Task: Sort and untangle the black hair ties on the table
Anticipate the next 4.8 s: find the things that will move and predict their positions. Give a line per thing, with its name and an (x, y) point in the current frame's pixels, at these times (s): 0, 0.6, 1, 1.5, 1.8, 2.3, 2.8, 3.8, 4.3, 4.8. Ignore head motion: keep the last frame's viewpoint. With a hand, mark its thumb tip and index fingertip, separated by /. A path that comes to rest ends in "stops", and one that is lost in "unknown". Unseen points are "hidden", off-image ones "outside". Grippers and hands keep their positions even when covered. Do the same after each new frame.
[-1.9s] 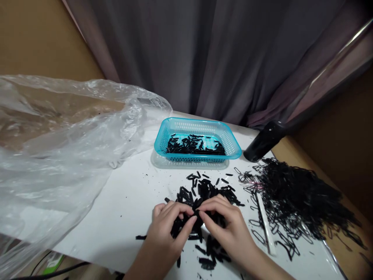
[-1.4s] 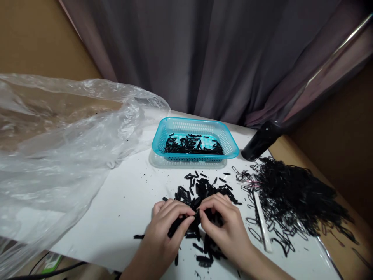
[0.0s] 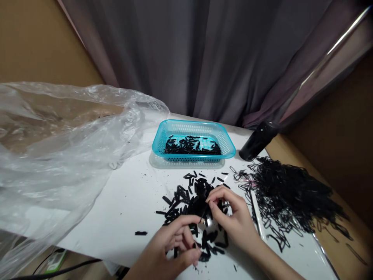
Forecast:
black hair tie: (206, 205) (275, 172) hidden hidden hidden hidden hidden hidden hidden hidden
left hand: (199, 250)/(200, 224) (180, 216)/(186, 207) (182, 215)/(188, 202) (178, 221)/(189, 219) (180, 222)/(191, 209) (182, 223)/(186, 222) (162, 216)/(165, 218) (176, 228)/(185, 230) (153, 224)/(160, 216) (144, 239)/(148, 239)
right hand: (211, 203)/(208, 207) (277, 169)/(279, 173) (211, 208)/(204, 194) (217, 205)/(208, 204) (221, 199)/(210, 192) (203, 216)/(202, 216) (202, 214)/(202, 215) (194, 238)/(187, 230) (265, 174)/(261, 170) (261, 179)/(261, 179)

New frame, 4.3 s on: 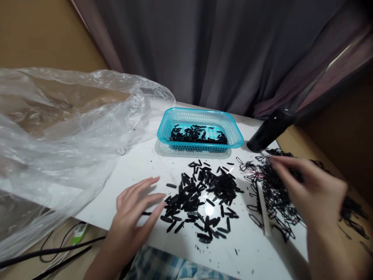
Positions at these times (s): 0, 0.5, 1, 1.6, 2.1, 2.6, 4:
pile of small black hair tie pieces: (201, 198) (201, 198) (201, 198) (207, 196) (211, 195) stops
black hair tie: hidden hidden hidden hidden hidden (208, 211) (299, 156)
left hand: (158, 206)/(164, 199) (149, 219)/(153, 219) (169, 225)/(174, 224) (192, 231)/(195, 200) (201, 223)/(208, 225) (203, 211)/(205, 215) (204, 218)/(205, 219)
right hand: (274, 164)/(270, 160) (269, 169)/(270, 169) (223, 218)/(219, 220) (227, 202)/(225, 178) (223, 218)/(218, 215) (215, 216)/(212, 224) (302, 155)/(302, 157)

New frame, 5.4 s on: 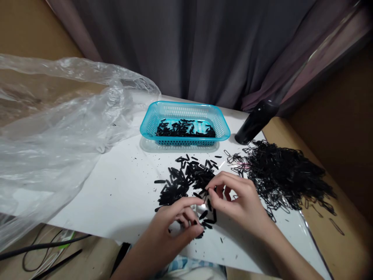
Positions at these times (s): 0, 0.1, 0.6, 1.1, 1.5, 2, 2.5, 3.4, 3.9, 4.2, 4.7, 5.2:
black hair tie: (206, 194) (218, 178) hidden hidden hidden hidden hidden hidden hidden hidden hidden hidden
black hair tie: hidden hidden hidden hidden hidden (184, 200) (184, 220) (187, 203) (188, 197) (192, 195) (194, 195) (196, 190)
black hair tie: hidden hidden hidden hidden hidden hidden hidden (175, 210) (181, 203) (182, 204) (186, 206) (185, 203)
left hand: (199, 225)/(203, 206) (197, 225)/(202, 195) (175, 192)/(180, 184) (179, 196)/(183, 187) (178, 197)/(182, 189) (180, 200)/(182, 203) (180, 222)/(185, 227) (174, 208)/(174, 217) (175, 198)/(175, 208) (177, 199)/(180, 212) (184, 204)/(182, 213) (183, 202)/(181, 213)
right hand: (212, 193)/(208, 196) (224, 179)/(221, 183) (242, 161)/(242, 158) (205, 180)/(203, 168) (200, 177)/(196, 179) (187, 201)/(188, 205) (186, 230)/(191, 227) (187, 207)/(192, 208) (183, 209)/(184, 205) (186, 202)/(191, 206) (188, 208)/(192, 208) (192, 199)/(195, 202)

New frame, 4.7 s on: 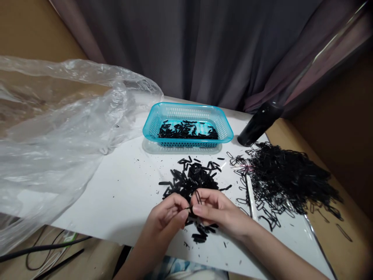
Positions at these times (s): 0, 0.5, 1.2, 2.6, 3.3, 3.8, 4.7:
black hair tie: (198, 198) (200, 193) (210, 181) hidden hidden hidden hidden
black hair tie: (190, 209) (188, 206) (210, 185) hidden hidden hidden hidden
left hand: (188, 207)/(186, 216) (187, 206)/(184, 217) (195, 214)/(194, 203) (163, 187)/(164, 183) (166, 189)/(168, 178) (172, 195)/(176, 186) (178, 199)/(184, 194)
right hand: (192, 212)/(196, 212) (196, 203)/(199, 206) (212, 179)/(215, 185) (207, 194)/(199, 190) (234, 169)/(228, 166) (212, 185)/(206, 184) (206, 184)/(207, 186)

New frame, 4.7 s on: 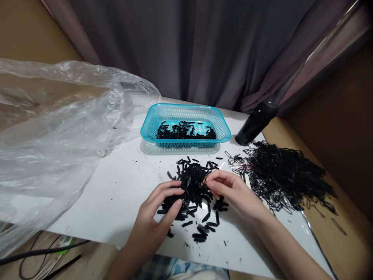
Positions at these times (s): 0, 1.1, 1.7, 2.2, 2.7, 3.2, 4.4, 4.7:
black hair tie: (205, 181) (270, 150) hidden hidden hidden hidden hidden hidden
left hand: (177, 200)/(183, 195) (180, 202)/(177, 213) (179, 201)/(179, 209) (179, 200)/(179, 201) (179, 201)/(179, 201) (180, 200)/(184, 193) (178, 201)/(180, 195) (175, 197)/(174, 183)
right hand: (205, 183)/(206, 186) (271, 152)/(267, 149) (225, 176)/(220, 176) (221, 170)/(213, 159) (216, 167)/(213, 168) (207, 180)/(203, 185) (260, 153)/(267, 141) (261, 154)/(256, 154)

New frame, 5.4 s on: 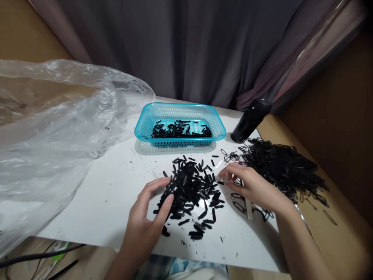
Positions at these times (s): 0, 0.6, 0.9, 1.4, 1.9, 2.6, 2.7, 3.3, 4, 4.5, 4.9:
pile of small black hair tie pieces: (189, 193) (189, 193) (189, 193) (183, 192) (181, 193) (183, 196) (183, 197) (186, 197) (191, 196) stops
left hand: (168, 194)/(168, 183) (158, 192)/(158, 185) (158, 192)/(159, 185) (154, 192)/(157, 186) (152, 191)/(155, 188) (137, 188)/(146, 194) (140, 187)/(147, 194) (170, 197)/(173, 199) (155, 192)/(161, 197) (171, 194)/(173, 195) (171, 193)/(173, 198)
right hand: (227, 182)/(221, 182) (223, 197)/(221, 198) (214, 192)/(215, 197) (186, 219)/(175, 199) (178, 228)/(170, 194) (179, 221)/(178, 181) (179, 221)/(178, 187) (201, 197)/(195, 194) (192, 200)/(191, 206) (261, 149)/(261, 144) (199, 188)/(192, 185)

